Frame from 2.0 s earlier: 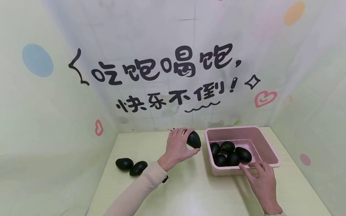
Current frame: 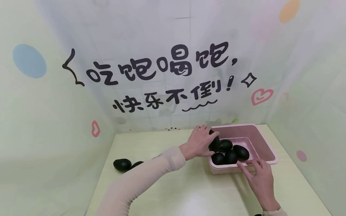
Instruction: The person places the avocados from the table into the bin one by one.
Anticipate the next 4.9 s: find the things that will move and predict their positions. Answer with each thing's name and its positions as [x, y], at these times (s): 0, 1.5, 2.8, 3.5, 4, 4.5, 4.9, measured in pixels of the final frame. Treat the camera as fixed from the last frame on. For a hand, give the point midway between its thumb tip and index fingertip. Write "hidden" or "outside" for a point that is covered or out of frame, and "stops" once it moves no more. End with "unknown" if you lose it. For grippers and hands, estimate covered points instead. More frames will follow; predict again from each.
dark green avocado: [213, 141] [226, 142] [226, 149] stops
left hand: [211, 143] [225, 139] [217, 141] [209, 146] [202, 146] [191, 146] [185, 148]

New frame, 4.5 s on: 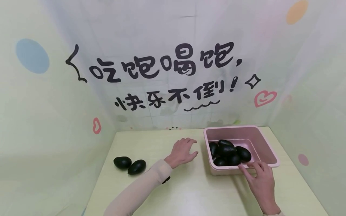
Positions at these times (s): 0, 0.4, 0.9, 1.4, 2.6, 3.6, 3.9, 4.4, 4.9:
left hand: [192, 146] [187, 148] [180, 148] [174, 149] [149, 146] [129, 153] [123, 156] [120, 159] [119, 160]

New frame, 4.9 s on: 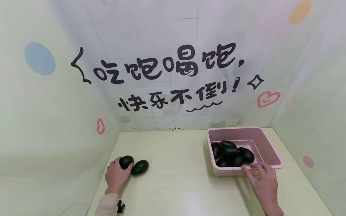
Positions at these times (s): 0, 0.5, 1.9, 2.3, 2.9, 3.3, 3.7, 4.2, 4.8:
dark green avocado: [126, 162] [126, 160] [128, 158] [130, 156] [136, 152] [140, 148] [145, 145] [152, 140] [158, 138]
left hand: [122, 160] [122, 160] [124, 156] [126, 154] [132, 150] [136, 147] [142, 144] [149, 139] [155, 137]

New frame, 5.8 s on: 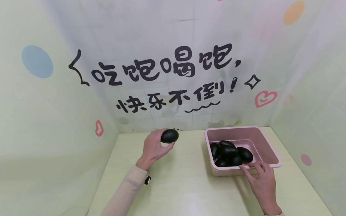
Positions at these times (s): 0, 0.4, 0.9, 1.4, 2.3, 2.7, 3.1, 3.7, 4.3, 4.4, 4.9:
dark green avocado: [169, 136] [175, 136] [184, 135] [192, 136] [204, 138] [212, 142] [216, 145] [219, 150] [221, 149] [221, 149] [217, 151]
left hand: [166, 136] [172, 136] [181, 135] [189, 136] [200, 138] [208, 142] [212, 144] [214, 150] [217, 148] stops

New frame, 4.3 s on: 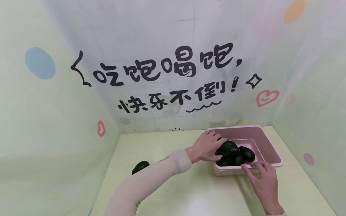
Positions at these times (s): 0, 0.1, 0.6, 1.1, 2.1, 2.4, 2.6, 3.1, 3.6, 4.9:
left hand: [219, 148] [220, 147] [219, 145] [215, 147] [208, 149] [204, 149] [202, 151] [199, 153] [198, 155] [182, 151]

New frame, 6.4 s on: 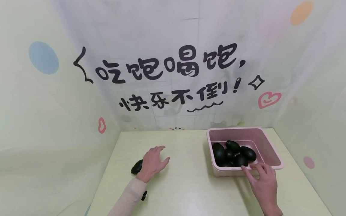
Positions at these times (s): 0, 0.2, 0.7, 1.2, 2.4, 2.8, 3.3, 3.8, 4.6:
dark green avocado: [138, 167] [138, 167] [138, 167] [138, 167] [141, 168] [143, 166] [144, 166] [146, 163] [154, 158]
left hand: [162, 152] [159, 153] [153, 155] [145, 158] [139, 163] [139, 163] [140, 162] [144, 160] [150, 155]

